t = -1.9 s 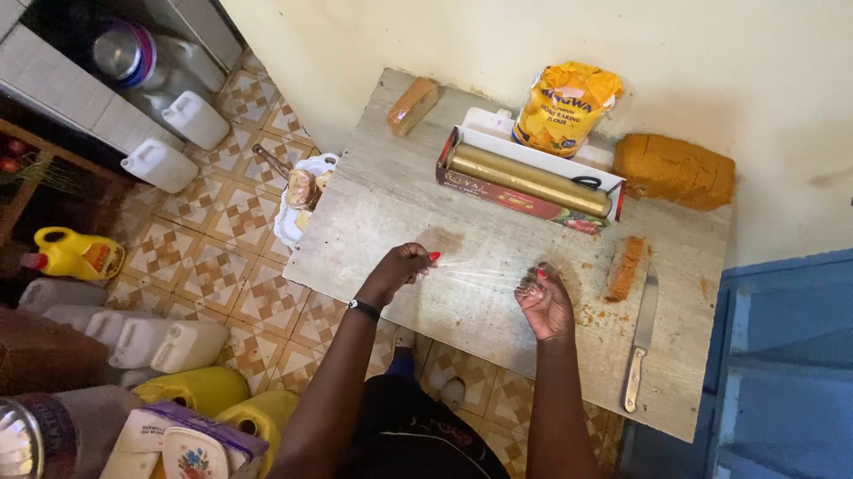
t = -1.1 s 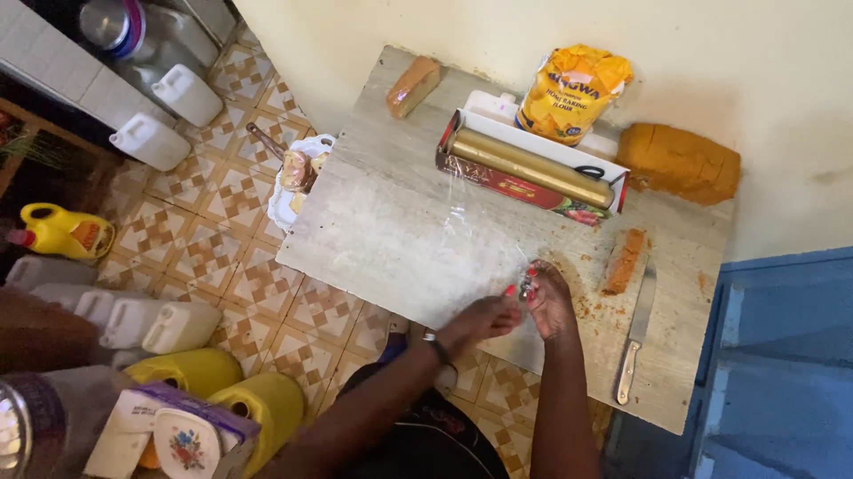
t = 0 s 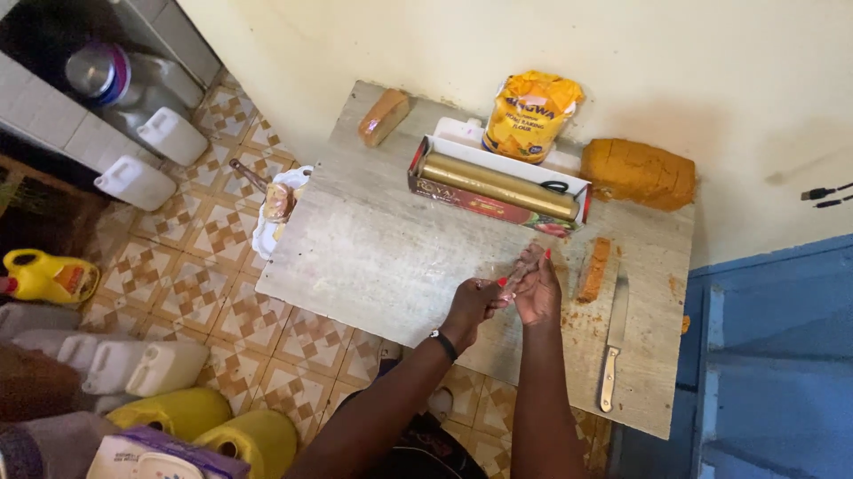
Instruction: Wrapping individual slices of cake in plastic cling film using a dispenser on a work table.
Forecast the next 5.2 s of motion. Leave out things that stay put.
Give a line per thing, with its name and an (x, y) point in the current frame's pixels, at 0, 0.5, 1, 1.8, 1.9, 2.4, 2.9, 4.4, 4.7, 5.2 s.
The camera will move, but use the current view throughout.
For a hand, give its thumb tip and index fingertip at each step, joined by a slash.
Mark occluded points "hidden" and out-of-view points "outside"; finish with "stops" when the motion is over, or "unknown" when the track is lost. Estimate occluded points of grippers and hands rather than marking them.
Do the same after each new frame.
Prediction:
clear cling film sheet: (501, 259) (503, 256) (502, 255) (490, 266) (484, 260) (502, 211) (543, 139) (469, 288) stops
left hand: (505, 282)/(496, 289) (505, 281)/(499, 289) (504, 281)/(497, 290) (464, 263)/(464, 270) (447, 263)/(443, 268) (434, 186)/(431, 199) (455, 55)/(457, 77) (390, 412)/(374, 413) (451, 409)/(454, 414) (587, 315)/(577, 320)
right hand: (546, 255)/(534, 248) (567, 237)/(548, 241) (541, 245)/(528, 253) (514, 296)/(511, 301) (516, 298)/(513, 301) (566, 220)/(562, 226) (630, 103)/(621, 121) (520, 416)/(523, 428) (594, 248)/(623, 242) (586, 245)/(597, 243)

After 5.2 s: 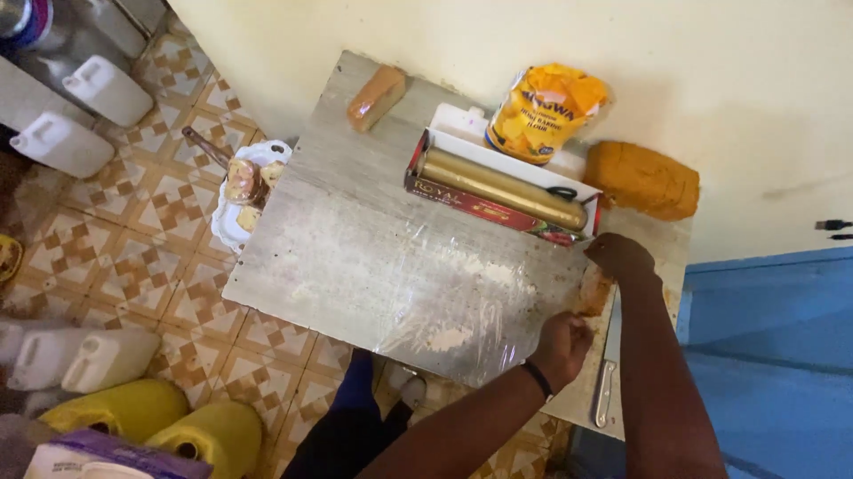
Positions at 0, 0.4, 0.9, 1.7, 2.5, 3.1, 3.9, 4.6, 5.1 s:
marbled cake slice: (594, 289) (594, 293) (569, 303) (453, 326) (456, 331) (456, 331) (461, 327) (454, 339) (454, 337)
clear cling film sheet: (467, 295) (467, 295) (467, 295) (467, 295) (467, 295) (458, 319) (474, 284) stops
left hand: (582, 321)/(571, 325) (589, 322)/(568, 329) (539, 319)/(546, 288) (433, 340)/(420, 302) (378, 393)/(377, 368) (379, 429)/(382, 437) (440, 287)/(444, 292) (413, 298)/(418, 303) (437, 355)/(437, 303)
right hand: (586, 249)/(595, 245) (604, 261)/(603, 253) (601, 300)/(621, 284) (479, 354)/(491, 332) (504, 422)/(494, 413) (452, 442)/(443, 465) (510, 303)/(496, 299) (499, 329)/(487, 321) (499, 336)/(487, 322)

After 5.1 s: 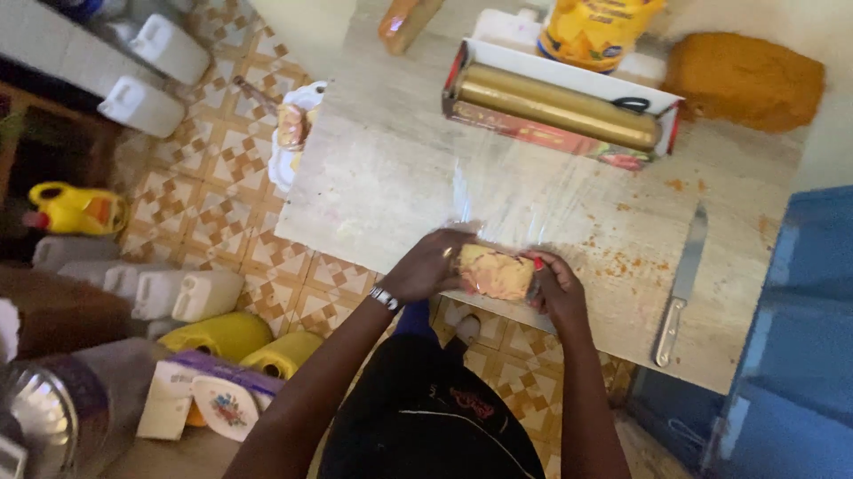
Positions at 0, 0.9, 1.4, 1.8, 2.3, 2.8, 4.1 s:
marbled cake slice: (496, 271) (503, 253) (504, 255) (525, 260) (521, 259) (508, 247) (500, 240)
clear cling film sheet: (513, 220) (520, 205) (524, 203) (527, 199) (517, 198) (522, 193) (492, 199)
left hand: (475, 288)/(476, 236) (495, 259)/(459, 213) (463, 247)/(429, 212) (512, 277)/(522, 247) (510, 271)/(525, 250) (497, 268)/(502, 217) (449, 242)/(463, 235)
right hand: (544, 269)/(531, 256) (513, 284)/(568, 226) (523, 276)/(573, 221) (525, 277)/(575, 220) (606, 299)/(607, 278) (657, 326)/(679, 295) (648, 210)/(641, 194)

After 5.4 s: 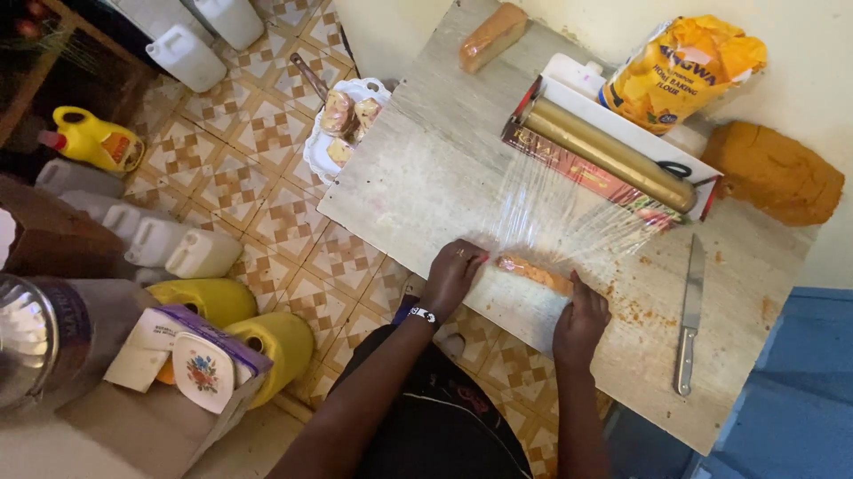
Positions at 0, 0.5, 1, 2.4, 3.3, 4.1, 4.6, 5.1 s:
marbled cake slice: (534, 273) (537, 271) (537, 271) (456, 371) (220, 191) (296, 115) (362, 98) (360, 93)
clear cling film sheet: (560, 229) (562, 230) (564, 229) (460, 363) (218, 190) (295, 115) (362, 98) (360, 93)
left hand: (486, 259)/(484, 255) (461, 250)/(470, 235) (534, 306)/(502, 255) (387, 357)/(424, 300) (210, 181)/(236, 159) (287, 101)/(304, 99) (383, 106)/(371, 83) (338, 81)/(325, 73)
right hand: (577, 306)/(575, 273) (577, 301)/(581, 272) (546, 311)/(602, 300) (474, 433)/(527, 362) (210, 185)/(221, 156) (369, 150)/(381, 133) (397, 189)/(415, 173) (365, 150)/(367, 130)

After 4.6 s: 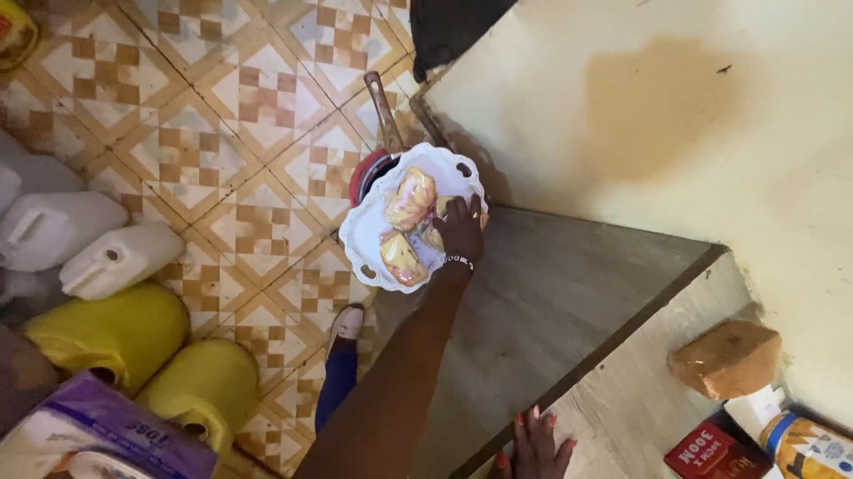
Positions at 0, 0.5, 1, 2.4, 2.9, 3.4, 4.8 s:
marbled cake slice: (454, 213) (465, 227) (465, 227) hidden hidden hidden hidden
clear cling film sheet: (454, 213) (465, 227) (465, 227) hidden hidden hidden hidden
left hand: (475, 232)/(473, 197) (464, 248)/(447, 222) outside outside outside outside outside
right hand: (499, 449)/(520, 417) (503, 445)/(512, 410) outside outside outside outside outside

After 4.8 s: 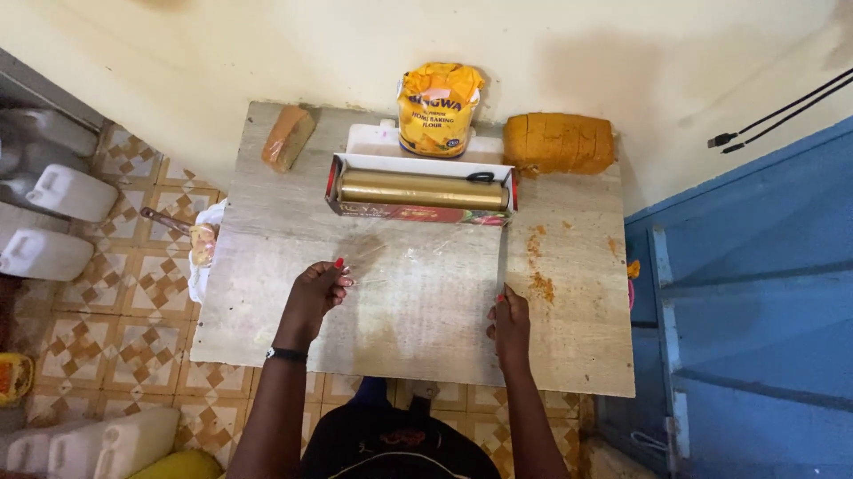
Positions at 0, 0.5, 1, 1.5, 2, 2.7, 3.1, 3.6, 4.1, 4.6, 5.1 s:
kitchen knife: (503, 282) (519, 344) (541, 333) (553, 330) (585, 284) (608, 284) stops
left hand: (341, 265)/(346, 272) (340, 264)/(342, 273) (344, 261)/(345, 272) (348, 261)/(352, 271) (344, 270)/(350, 273) (339, 268)/(348, 272) (337, 264)/(347, 270) (341, 264)/(349, 272) (340, 266)/(348, 272) (341, 284)/(345, 282) (403, 302)/(428, 314)
right hand: (503, 299)/(504, 287) (540, 384)/(531, 348) (557, 365)/(556, 361) (558, 371)/(557, 343) (580, 309)/(587, 286) (511, 228)/(490, 222) (507, 227)/(475, 217) (475, 247)/(463, 254) (463, 264)/(462, 265) (474, 274)/(474, 274) (475, 276)/(474, 276)

